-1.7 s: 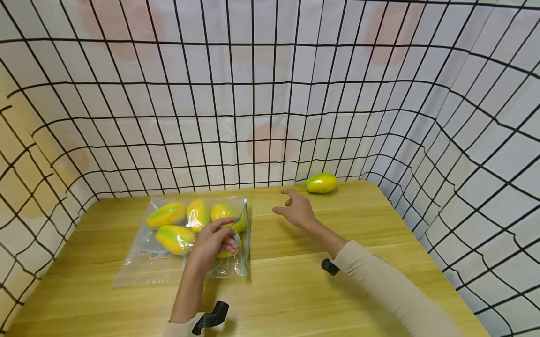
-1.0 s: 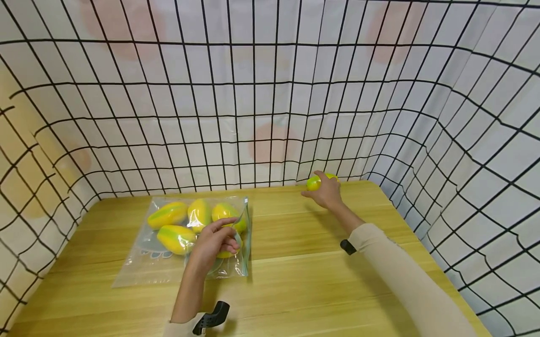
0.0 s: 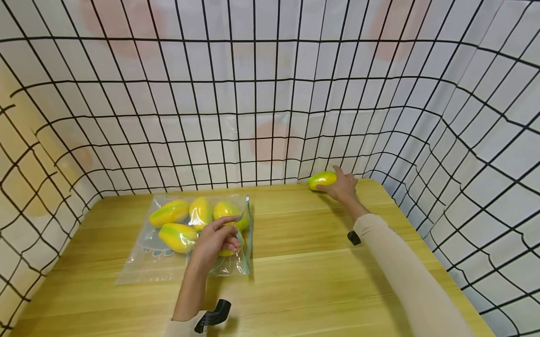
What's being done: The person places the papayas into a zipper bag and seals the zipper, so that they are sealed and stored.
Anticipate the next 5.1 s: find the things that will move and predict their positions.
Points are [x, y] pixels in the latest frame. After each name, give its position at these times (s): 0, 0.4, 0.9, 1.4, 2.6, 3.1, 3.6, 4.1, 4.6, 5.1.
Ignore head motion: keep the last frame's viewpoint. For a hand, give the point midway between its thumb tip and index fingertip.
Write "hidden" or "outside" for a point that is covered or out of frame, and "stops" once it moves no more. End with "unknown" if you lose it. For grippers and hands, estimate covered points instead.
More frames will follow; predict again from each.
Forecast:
yellow-green papaya: [322, 181] [323, 181] [323, 182] [322, 183] [320, 186] [295, 197] [277, 219] [266, 230] [263, 234] [259, 236]
right hand: [329, 176] [330, 177] [331, 180] [330, 182] [327, 186] [305, 198] [286, 216] [277, 226] [272, 232] [267, 232]

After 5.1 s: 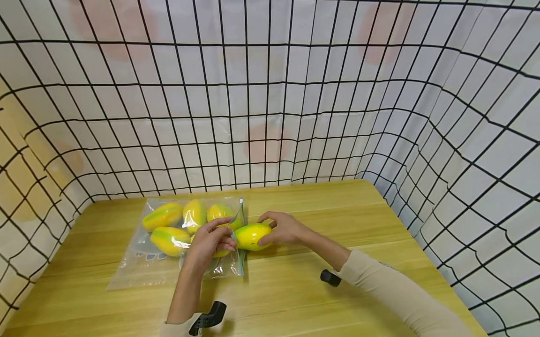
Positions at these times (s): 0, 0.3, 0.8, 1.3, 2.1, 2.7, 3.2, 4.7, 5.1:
yellow-green papaya: [253, 237] [249, 237] [245, 237] [243, 237] [233, 244] [227, 251] [226, 252] [216, 254] [216, 254]
right hand: [261, 233] [256, 233] [252, 234] [252, 233] [245, 239] [243, 239] [244, 240] [245, 233] [253, 226]

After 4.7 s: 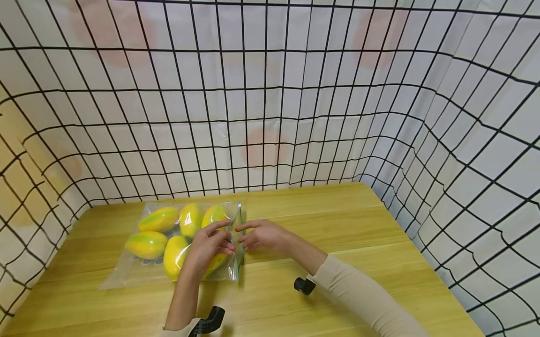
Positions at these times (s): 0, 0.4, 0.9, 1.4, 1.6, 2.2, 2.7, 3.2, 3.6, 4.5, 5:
left hand: [236, 227] [237, 226] [239, 225] [237, 204] [240, 195] [241, 189] [239, 197] [242, 200] [243, 200] [242, 200] [238, 198]
right hand: [244, 236] [251, 230] [253, 226] [254, 218] [254, 214] [250, 210] [247, 210] [246, 206] [243, 204] [244, 206] [242, 219]

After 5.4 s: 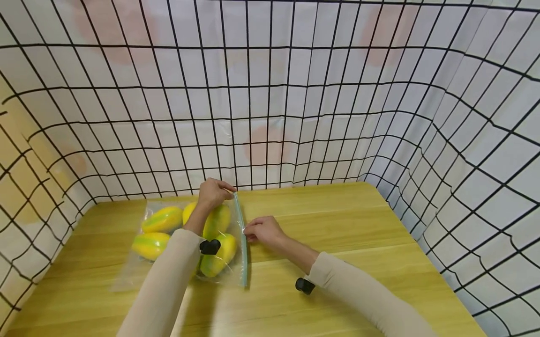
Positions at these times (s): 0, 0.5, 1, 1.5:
right hand: [247, 230] [253, 249] [257, 270] unknown

